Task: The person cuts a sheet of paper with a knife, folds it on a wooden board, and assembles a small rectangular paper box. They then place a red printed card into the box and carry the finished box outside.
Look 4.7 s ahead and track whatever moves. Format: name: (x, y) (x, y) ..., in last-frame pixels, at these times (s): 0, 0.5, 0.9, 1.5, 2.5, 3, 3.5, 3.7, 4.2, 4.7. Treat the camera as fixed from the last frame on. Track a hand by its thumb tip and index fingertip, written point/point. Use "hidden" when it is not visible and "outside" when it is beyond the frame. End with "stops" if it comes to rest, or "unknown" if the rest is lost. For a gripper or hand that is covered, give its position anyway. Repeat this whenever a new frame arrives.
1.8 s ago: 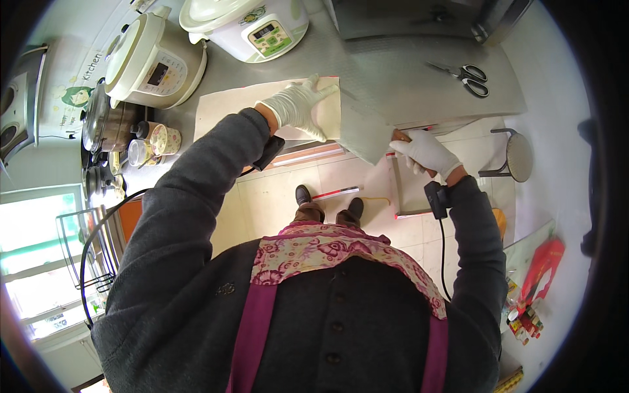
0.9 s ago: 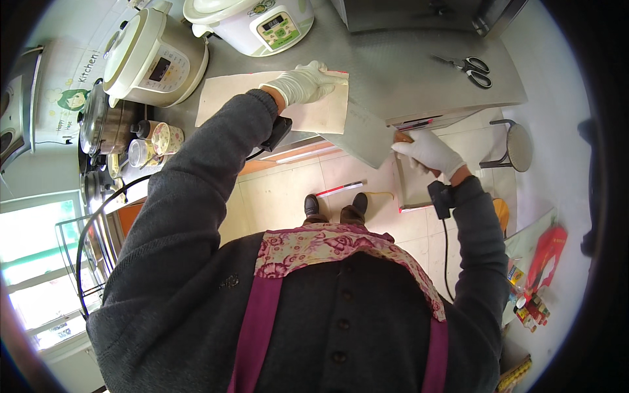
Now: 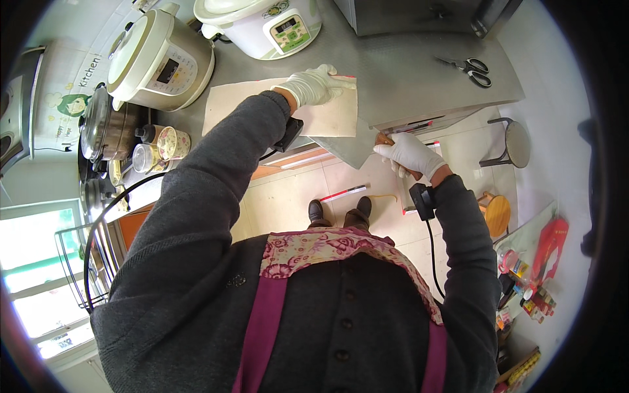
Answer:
cleaver with wooden handle: (358, 143) (366, 148) (359, 149) (353, 154) (345, 150) (344, 151) (331, 154) (310, 155) (303, 159) (302, 158)
cardboard strip with red and brown food picture on one side: (282, 106) (287, 113) (285, 114) (289, 117) stops
left hand: (333, 91)/(342, 81) (321, 98)/(342, 88) (314, 97)/(345, 92) (317, 100)/(342, 92) (273, 155)/(274, 123) (275, 156)/(272, 122) (274, 156)/(270, 121) (271, 149)/(269, 119) (267, 141)/(271, 119) (241, 150)/(240, 124)
right hand: (375, 148)/(383, 155) (386, 147)/(388, 145) (378, 145)/(386, 151) (376, 157)/(387, 164) (367, 141)/(371, 148) (367, 143)/(376, 154) (358, 147)/(366, 161) (335, 147)/(343, 162) (326, 153)/(336, 166) (325, 149)/(333, 159)

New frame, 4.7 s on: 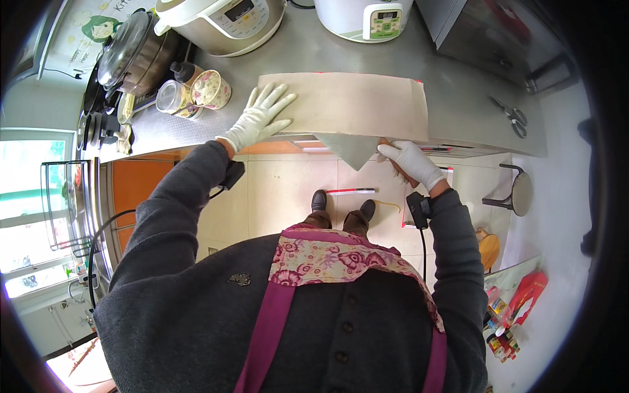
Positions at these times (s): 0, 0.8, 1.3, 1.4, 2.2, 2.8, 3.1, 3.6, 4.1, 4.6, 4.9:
cleaver with wooden handle: (353, 147) (356, 151) (348, 152) (341, 151) (322, 155) (352, 159) (456, 117) (445, 83) (449, 85) (449, 85) hidden
cardboard strip with red and brown food picture on one side: (345, 104) (360, 108) (359, 108) (359, 109) (359, 111) (359, 109) (356, 111) (352, 107) (353, 108) (336, 86) (356, 56)
cardboard strip with red side and yellow lettering: hidden hidden hidden hidden hidden hidden hidden hidden hidden (349, 121) (327, 114)
left hand: (287, 121)/(294, 94) (298, 124)/(304, 100) (295, 99)/(306, 86) (293, 100)/(307, 87) (300, 98)/(305, 87) (293, 95)/(301, 86) (316, 107)/(320, 86) (361, 145)/(371, 116) (363, 141)/(371, 115) (340, 131)/(355, 139) (332, 135)/(338, 148)
right hand: (380, 146)/(381, 158) (382, 151)/(388, 165) (378, 154)/(383, 164) (372, 154)/(377, 164) (354, 161)/(362, 172) (401, 191)/(403, 183) (483, 170)/(488, 150) (471, 126)/(474, 108) (443, 133)/(436, 116) (444, 113)/(435, 105) (454, 87)/(450, 94)

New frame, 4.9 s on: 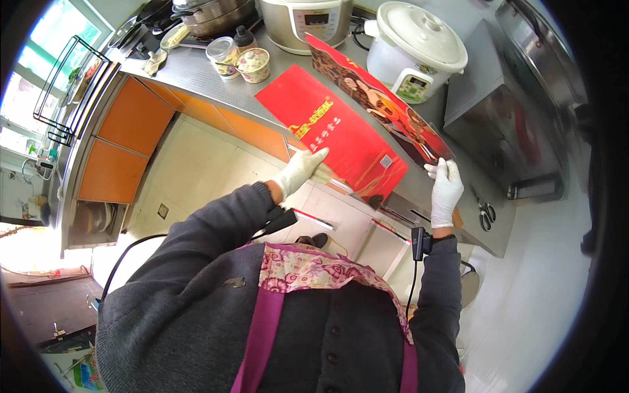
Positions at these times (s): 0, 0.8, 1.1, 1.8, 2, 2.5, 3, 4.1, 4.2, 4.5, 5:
cardboard strip with red and brown food picture on one side: (378, 103) (221, 79) (138, 103) (91, 46) (101, 56) (120, 71) stops
cardboard strip with red side and yellow lettering: (332, 133) (125, 200) (103, 210) (83, 158) (88, 143) (77, 107) (101, 98) (94, 104) stops
left hand: (327, 150)/(326, 164) (118, 185)/(129, 172) (91, 203)/(95, 191) (76, 147)/(85, 135) (81, 133)/(90, 124) (72, 103)/(79, 93) (91, 112)/(95, 107) (88, 115)/(83, 113) (88, 115)/(83, 113) (85, 120)/(83, 112) (87, 121)/(87, 113)
right hand: (442, 160)/(436, 164) (293, 45)/(306, 42) (141, 46)/(149, 45) (98, 24)/(100, 22) (107, 50)/(108, 50) (116, 66)/(124, 71) (109, 69)/(112, 69) (115, 73)/(116, 75) (117, 74)/(116, 75) (111, 74)/(113, 75) (109, 73)/(112, 73)

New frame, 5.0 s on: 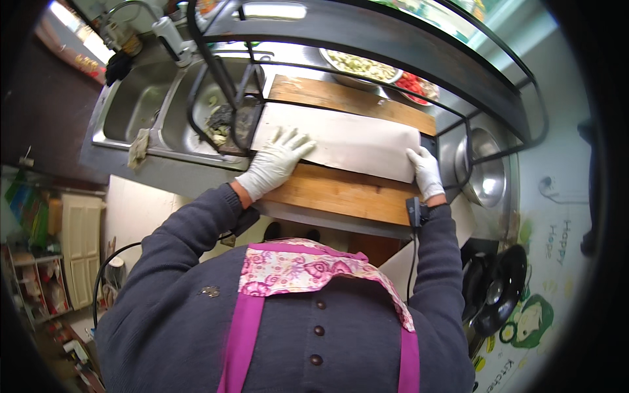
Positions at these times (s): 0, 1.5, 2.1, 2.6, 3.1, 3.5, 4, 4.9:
left hand: (293, 158)/(313, 142) (300, 149)/(291, 122) (300, 140)/(286, 114) (300, 139)/(284, 113) (307, 137)/(288, 109) (302, 137)/(295, 116) (318, 161)/(313, 136) (345, 159)/(349, 136)
right hand: (408, 150)/(407, 148) (405, 148)/(405, 148) (405, 149)/(405, 149) (404, 149)/(405, 151) (411, 150)/(410, 154) (406, 151)/(405, 151) (401, 152)/(403, 147) (358, 163)/(376, 135)

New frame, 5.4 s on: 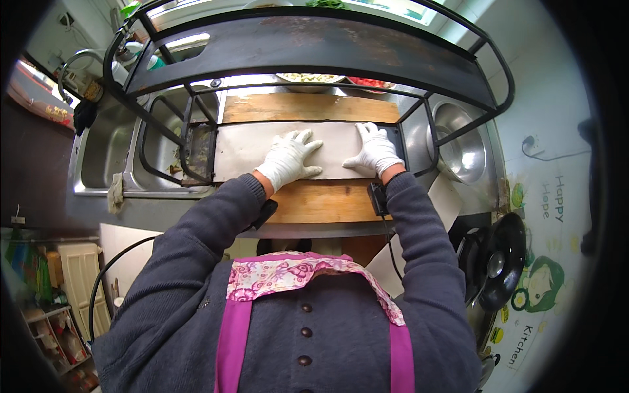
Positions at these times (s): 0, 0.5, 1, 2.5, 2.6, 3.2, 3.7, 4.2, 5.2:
cardboard strip with red and brown food picture on one side: (435, 211) (435, 211) (435, 211) (409, 270) (405, 269) (387, 247) (325, 228) (323, 159) (335, 152)
left hand: (318, 170)/(319, 141) (318, 170)/(317, 134) (278, 172)/(277, 133) (374, 261)/(378, 252) (378, 256)/(381, 244) (351, 234)/(362, 225) (325, 185)/(332, 164) (303, 122)/(320, 114) (311, 126)/(328, 119)
right hand: (346, 164)/(361, 125) (331, 151)/(333, 127) (360, 175)/(360, 130) (398, 278)/(397, 268) (391, 281)/(394, 269) (349, 281)/(346, 273) (363, 236)/(356, 234) (345, 184)/(345, 179) (360, 147)/(371, 142)

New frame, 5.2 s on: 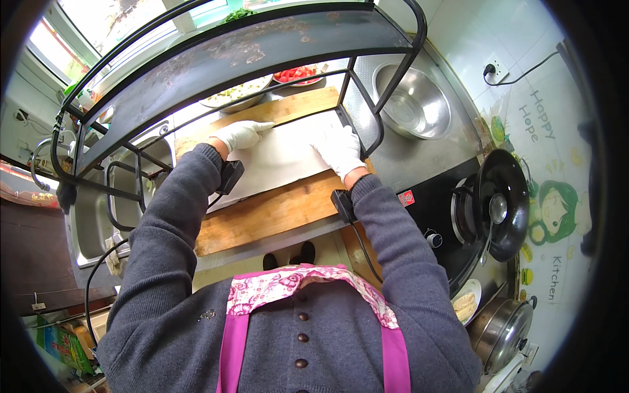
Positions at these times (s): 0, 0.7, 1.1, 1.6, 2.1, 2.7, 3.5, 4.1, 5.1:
cardboard strip with red and brown food picture on one side: (278, 157) (272, 157) (270, 158) (267, 162) (269, 160) (265, 160) (265, 155) (263, 150) (269, 157)
left hand: (258, 138)/(274, 125) (313, 180)/(315, 154) (316, 178)/(317, 153) (290, 177)/(288, 156) (241, 190)/(237, 167) (228, 186)/(223, 167) (203, 176)/(205, 166) (195, 148)/(207, 142) (254, 189)/(250, 164)
right hand: (312, 141)/(322, 132) (353, 173)/(353, 159) (346, 165)/(345, 146) (325, 144)/(332, 121) (320, 153)/(333, 118) (296, 164)/(300, 133) (298, 163)/(302, 133) (297, 162)/(304, 134) (309, 168)/(304, 134)

